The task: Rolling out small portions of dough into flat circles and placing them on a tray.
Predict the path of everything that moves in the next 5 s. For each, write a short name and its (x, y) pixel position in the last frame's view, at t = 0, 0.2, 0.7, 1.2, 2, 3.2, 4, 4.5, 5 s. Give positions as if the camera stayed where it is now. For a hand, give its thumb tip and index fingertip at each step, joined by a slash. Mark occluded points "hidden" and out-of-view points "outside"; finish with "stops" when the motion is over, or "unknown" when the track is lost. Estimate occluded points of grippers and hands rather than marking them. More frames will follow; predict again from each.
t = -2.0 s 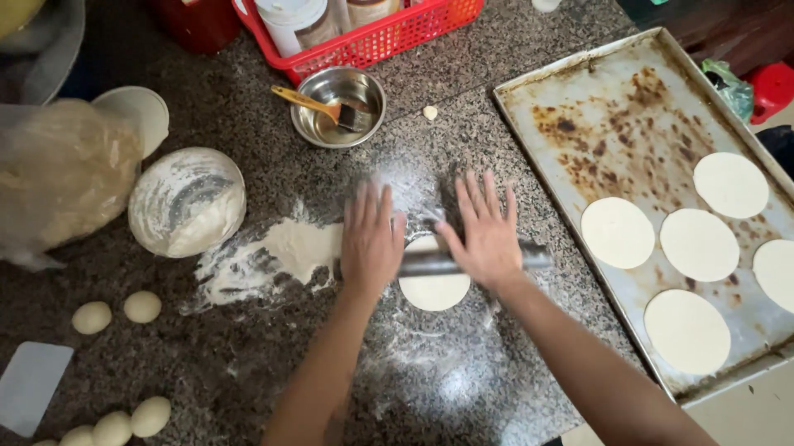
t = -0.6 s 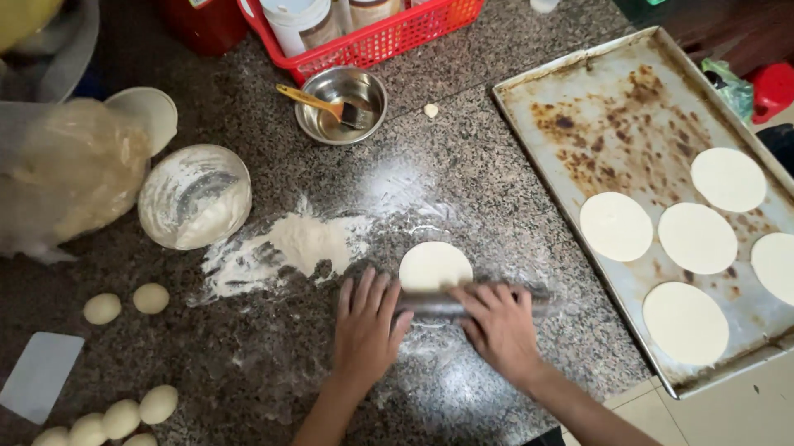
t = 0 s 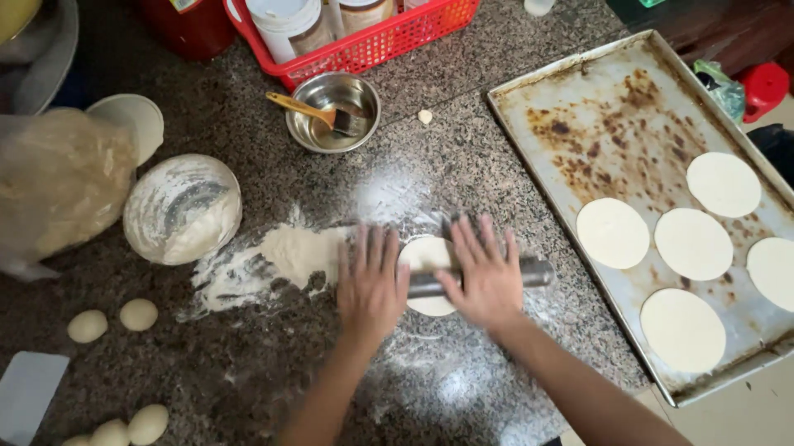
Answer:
dark metal rolling pin: (447, 281) (456, 319) (539, 263) (467, 295) (454, 303) (483, 265) (426, 267) (450, 318) (527, 264)
flat dough circle: (433, 275) (439, 287) (440, 285) (442, 289) (438, 285) (366, 295) (414, 278) (419, 284) (431, 292)
left hand: (408, 262)/(389, 230) (412, 351)/(410, 314) (440, 262)/(417, 252) (408, 306)/(394, 270) (421, 312)/(409, 277) (403, 316)/(375, 280) (383, 218)/(362, 183) (390, 343)/(400, 317) (438, 277)/(427, 274)
right hand: (437, 265)/(460, 218) (459, 337)/(456, 291) (530, 284)/(554, 249) (469, 312)/(473, 277) (449, 311)/(464, 260) (480, 287)/(495, 247) (419, 229)/(439, 187) (459, 336)/(441, 294) (521, 284)/(543, 248)

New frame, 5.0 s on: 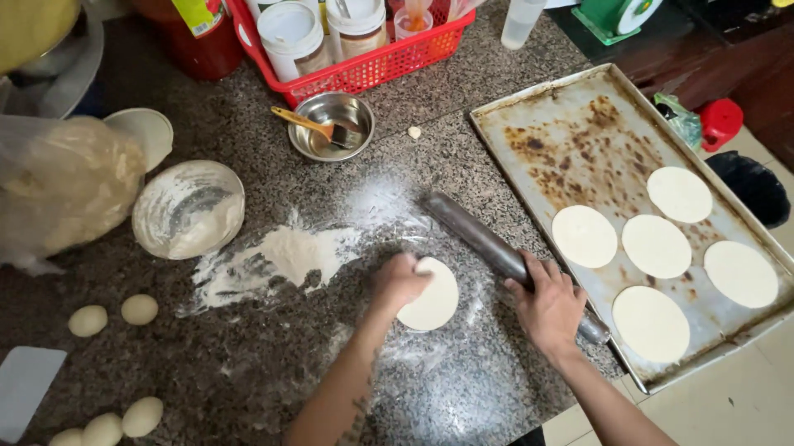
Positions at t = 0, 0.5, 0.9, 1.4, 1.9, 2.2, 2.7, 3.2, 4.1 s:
dark metal rolling pin: (512, 265) (436, 310) (422, 265) (454, 300) (522, 259) (489, 255) (430, 285) (431, 296) (517, 258)
flat dough circle: (424, 294) (421, 284) (414, 273) (424, 280) (435, 291) (426, 281) (418, 277) (416, 283) (425, 284)
left hand: (431, 280)/(421, 278) (392, 317)/(376, 281) (384, 220)/(362, 188) (396, 316)/(406, 296) (434, 274)/(424, 268) (409, 290)/(403, 288) (397, 254)/(376, 222) (402, 290)/(387, 262) (424, 265)/(404, 235)
right hand: (507, 284)/(527, 250) (443, 327)/(433, 291) (418, 228)/(437, 190) (462, 317)/(453, 281) (516, 279)/(535, 247) (486, 274)/(501, 240) (428, 263)/(436, 226) (434, 277)/(438, 248) (509, 278)/(528, 245)

